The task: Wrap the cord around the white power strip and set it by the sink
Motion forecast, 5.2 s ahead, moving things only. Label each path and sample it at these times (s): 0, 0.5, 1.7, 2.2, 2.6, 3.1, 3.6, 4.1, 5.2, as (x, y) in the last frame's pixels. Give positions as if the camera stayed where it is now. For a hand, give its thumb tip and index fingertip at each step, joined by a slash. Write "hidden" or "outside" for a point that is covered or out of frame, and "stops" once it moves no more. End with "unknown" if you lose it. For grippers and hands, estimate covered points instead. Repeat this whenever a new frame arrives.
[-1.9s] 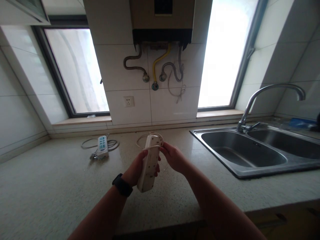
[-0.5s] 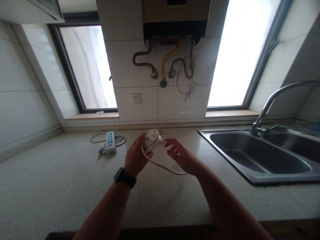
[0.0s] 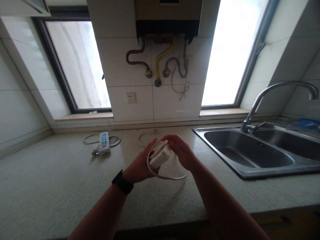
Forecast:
white power strip with cord: (159, 156) (151, 148) (155, 156) (153, 150) (144, 153) (148, 155) (148, 158) (148, 160) (152, 182)
left hand: (161, 167)/(158, 139) (147, 159)/(144, 138) (153, 173)/(159, 162) (150, 163)/(152, 155) (151, 155)/(153, 148) (152, 147)/(154, 143) (154, 145)/(155, 148) (146, 142)/(155, 149) (149, 155)/(162, 171)
right hand: (169, 144)/(165, 139) (160, 154)/(162, 158) (169, 147)/(166, 152) (170, 147)/(170, 152) (164, 144)/(165, 153) (155, 152)/(156, 160) (152, 159)/(154, 164) (162, 155)/(170, 159) (169, 170)/(157, 142)

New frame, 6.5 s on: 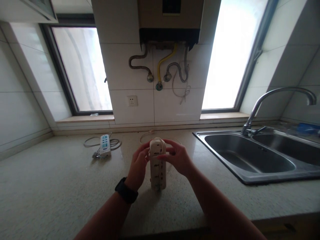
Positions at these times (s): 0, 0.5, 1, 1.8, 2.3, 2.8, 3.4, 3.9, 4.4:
white power strip with cord: (158, 165) (154, 168) (155, 172) (149, 167) (151, 169) (150, 172) (151, 176) (149, 177) (149, 187)
left hand: (152, 149)/(154, 143) (148, 146)/(153, 147) (152, 151)/(156, 145) (149, 145)/(150, 147) (151, 146)/(153, 147) (152, 149)/(152, 144) (153, 150)/(155, 142) (150, 150)/(153, 142) (150, 157)/(158, 143)
right hand: (159, 159)/(160, 142) (152, 164)/(156, 144) (159, 167)/(159, 149) (153, 179)/(159, 182) (153, 193)/(158, 193) (153, 199)/(160, 196) (164, 170)/(175, 173) (166, 165)/(175, 168) (164, 180)/(160, 164)

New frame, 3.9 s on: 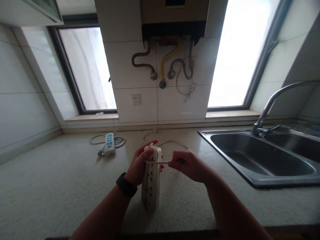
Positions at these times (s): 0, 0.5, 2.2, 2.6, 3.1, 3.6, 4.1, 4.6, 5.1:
white power strip with cord: (151, 177) (151, 186) (157, 153) (157, 151) (158, 151) (159, 150) (157, 151) (150, 164) (152, 170)
left hand: (152, 149)/(155, 141) (152, 156)/(160, 142) (165, 159)/(159, 147) (163, 158)/(156, 152) (162, 159)/(154, 147) (162, 158)/(156, 148) (161, 158)/(155, 148) (156, 151)/(152, 143) (156, 157)/(161, 149)
right hand: (168, 165)/(178, 168) (166, 180)/(163, 163) (160, 157)/(166, 147) (158, 160)/(164, 144) (157, 159)/(165, 147) (156, 158)/(165, 147) (155, 159)/(164, 147) (163, 154)/(162, 149) (164, 158)/(168, 154)

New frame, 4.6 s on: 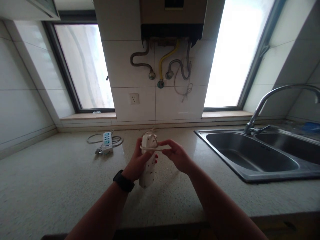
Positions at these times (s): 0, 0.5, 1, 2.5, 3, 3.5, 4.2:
white power strip with cord: (149, 161) (151, 166) (151, 167) (150, 173) (150, 180) (150, 172) (144, 143)
left hand: (155, 149)/(150, 141) (155, 154)/(159, 146) (155, 153)/(159, 149) (148, 156)/(161, 149) (148, 159)/(166, 167) (152, 158)/(162, 159) (149, 150)/(144, 139)
right hand: (161, 151)/(160, 146) (162, 154)/(166, 152) (162, 152)/(160, 152) (163, 166)/(162, 147) unknown

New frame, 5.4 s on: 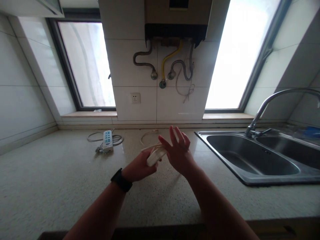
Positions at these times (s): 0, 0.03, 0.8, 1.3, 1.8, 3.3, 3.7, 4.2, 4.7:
white power strip with cord: (155, 157) (155, 157) (138, 160) (140, 161) (141, 159) (150, 179) (166, 188) (151, 157) (153, 155)
left hand: (157, 167)/(163, 160) (157, 167)/(163, 161) (142, 164)/(151, 150) (145, 164)/(153, 150) (148, 162)/(152, 150) (155, 193)/(163, 188) (158, 195)/(163, 189) (153, 162)/(152, 160) (156, 166)/(159, 161)
right hand: (167, 148)/(158, 136) (166, 148)/(158, 136) (196, 133)/(193, 136) (183, 144)/(177, 132) (161, 176)/(156, 174) (173, 177)/(183, 179) (171, 175)/(177, 166) (157, 161)/(157, 166) (176, 173)/(182, 179)

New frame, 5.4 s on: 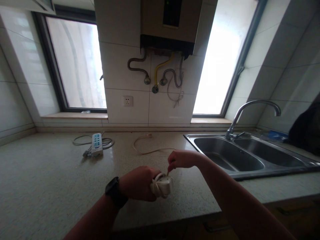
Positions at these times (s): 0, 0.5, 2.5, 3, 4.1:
white power strip with cord: (159, 186) (159, 173) (145, 179) (144, 177) (148, 173)
left hand: (156, 195)/(160, 187) (155, 175)/(156, 172) (150, 165)/(160, 166) (150, 161)/(158, 165) (152, 155)/(159, 154)
right hand: (168, 171)/(173, 170) (160, 162)/(162, 168) (158, 164)/(155, 143) (159, 161)/(150, 154) (155, 156)/(147, 147)

